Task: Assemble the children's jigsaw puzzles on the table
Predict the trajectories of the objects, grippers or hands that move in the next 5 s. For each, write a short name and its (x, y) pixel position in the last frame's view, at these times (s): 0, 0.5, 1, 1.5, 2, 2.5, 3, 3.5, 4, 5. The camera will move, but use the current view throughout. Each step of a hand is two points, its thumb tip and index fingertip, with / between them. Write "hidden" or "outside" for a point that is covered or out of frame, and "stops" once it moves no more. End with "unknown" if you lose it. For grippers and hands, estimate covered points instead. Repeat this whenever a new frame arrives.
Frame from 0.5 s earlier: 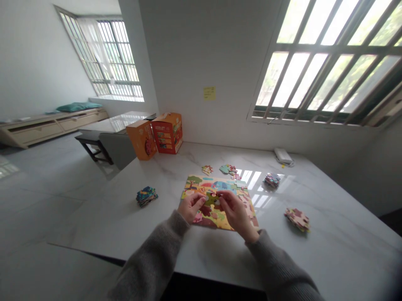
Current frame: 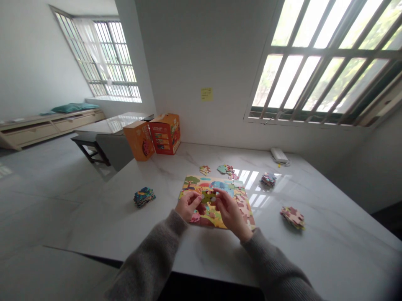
olive green puzzle piece: (208, 197) (208, 197) (210, 197) (241, 192) (240, 191) (240, 191) (241, 192) (241, 195) (241, 195) (240, 192)
left hand: (204, 196)/(201, 200) (204, 197)/(202, 201) (204, 198)/(202, 202) (203, 198)/(202, 201) (211, 205)/(214, 206) (234, 191)/(238, 190) (239, 196)/(242, 193) (238, 195)/(242, 194) (240, 196)/(242, 197) (241, 193)/(244, 189)
right hand: (217, 199)/(214, 192) (216, 199)/(213, 192) (219, 205)/(216, 190) (245, 197)/(243, 188) (245, 195)/(243, 187) (249, 192)/(243, 190) (246, 198)/(241, 196) (245, 207)/(239, 200) stops

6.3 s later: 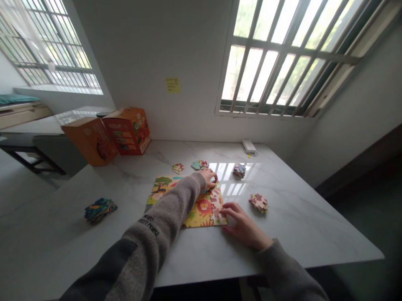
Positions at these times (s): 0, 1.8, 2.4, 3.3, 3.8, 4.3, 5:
dark red patterned puzzle piece: (207, 172) (207, 172) (207, 172) (207, 172) (208, 170) (211, 168) (215, 182)
left hand: (215, 185)/(215, 181) (213, 176)/(216, 176) (213, 177)/(215, 176) (196, 169)/(199, 169) (207, 173)/(207, 170) (210, 172)/(209, 165) (217, 183)/(218, 174)
right hand: (225, 226)/(219, 215) (228, 223)/(225, 221) (228, 223)/(224, 220) (231, 219)/(226, 213) (231, 218)/(226, 212) (231, 218)/(226, 211) (219, 187)/(220, 176)

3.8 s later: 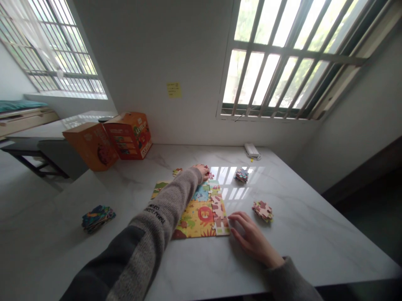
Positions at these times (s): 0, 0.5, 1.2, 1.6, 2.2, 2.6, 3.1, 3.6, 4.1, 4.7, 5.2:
dark red patterned puzzle piece: (209, 176) (212, 173) (216, 191) (197, 193) (182, 210) (188, 202) (188, 204) (186, 207) (184, 208) (182, 220) (177, 223)
left hand: (208, 179)/(209, 175) (211, 177)/(210, 170) (218, 190)/(220, 181) (193, 195)/(194, 185) (186, 198)/(185, 197) (188, 202)/(188, 194) (190, 204)/(191, 198) (155, 185)/(158, 185) (149, 193)/(151, 192) (161, 202)/(164, 202) (160, 202)/(164, 201)
right hand: (234, 229)/(228, 222) (234, 229)/(228, 221) (221, 195)/(221, 183) (206, 193)/(208, 179) (193, 210)/(196, 203) (195, 206)/(200, 205) (195, 205)/(200, 199) (197, 204)/(199, 198) (197, 204)/(197, 199) (195, 214)/(193, 212) (196, 177)/(193, 176)

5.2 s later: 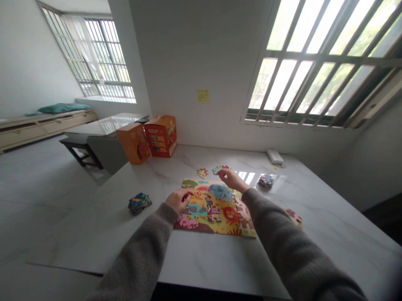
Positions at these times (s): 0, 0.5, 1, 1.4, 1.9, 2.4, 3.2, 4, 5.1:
teal green puzzle piece: (217, 170) (216, 171) (214, 170) (198, 190) (199, 199) (202, 201) (202, 193) (221, 180) (227, 184)
left hand: (189, 196)/(193, 196) (189, 195)/(193, 195) (193, 192)/(194, 193) (196, 190)/(195, 191) (201, 193)/(200, 192) (202, 197)/(202, 195) (200, 200)/(200, 188) (221, 185)/(221, 178) (227, 189)/(225, 181)
right hand: (221, 177)/(217, 176) (219, 173)/(218, 172) (214, 175)/(214, 165) (201, 196)/(200, 188) (206, 206)/(201, 193) (208, 207)/(202, 194) (231, 193)/(227, 188) (238, 196)/(237, 190) (238, 196)/(237, 190)

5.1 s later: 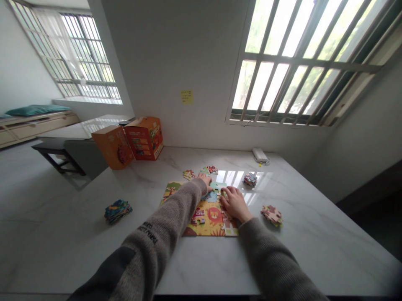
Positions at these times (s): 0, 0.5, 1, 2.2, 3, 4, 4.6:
left hand: (212, 190)/(211, 182) (218, 189)/(216, 184) (217, 189)/(217, 184) (217, 185)/(221, 185) (226, 188)/(227, 185) (228, 187)/(228, 186) (222, 182)/(223, 181)
right hand: (222, 196)/(222, 191) (222, 197)/(222, 191) (230, 187)/(227, 182) (234, 240)/(229, 212) (238, 234)/(233, 225) (238, 234)/(233, 227) (239, 235)/(233, 222)

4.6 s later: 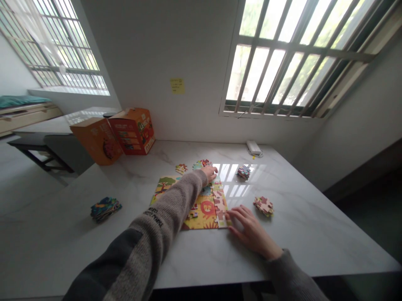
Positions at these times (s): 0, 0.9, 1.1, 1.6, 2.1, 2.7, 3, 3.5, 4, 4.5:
yellow and brown puzzle piece: (182, 168) (182, 168) (182, 168) (182, 168) (182, 168) (181, 166) (175, 169) (170, 184) (170, 182) (158, 177)
left hand: (215, 176)/(217, 174) (188, 171)/(189, 173) (176, 173)/(178, 173) (165, 186)/(167, 186) (163, 186)/(166, 187) (163, 186)/(167, 185) (163, 182)/(164, 180) (166, 185)/(163, 186) (166, 183)/(162, 186) (155, 177)/(151, 179)
right hand: (231, 227)/(225, 215) (231, 214)/(226, 203) (226, 205)/(220, 195) (220, 202)/(216, 197) (186, 173)/(185, 171) (183, 169)/(181, 161) (178, 167)/(174, 166) (174, 181)/(170, 175) (195, 215)/(187, 203) (196, 216)/(186, 203)

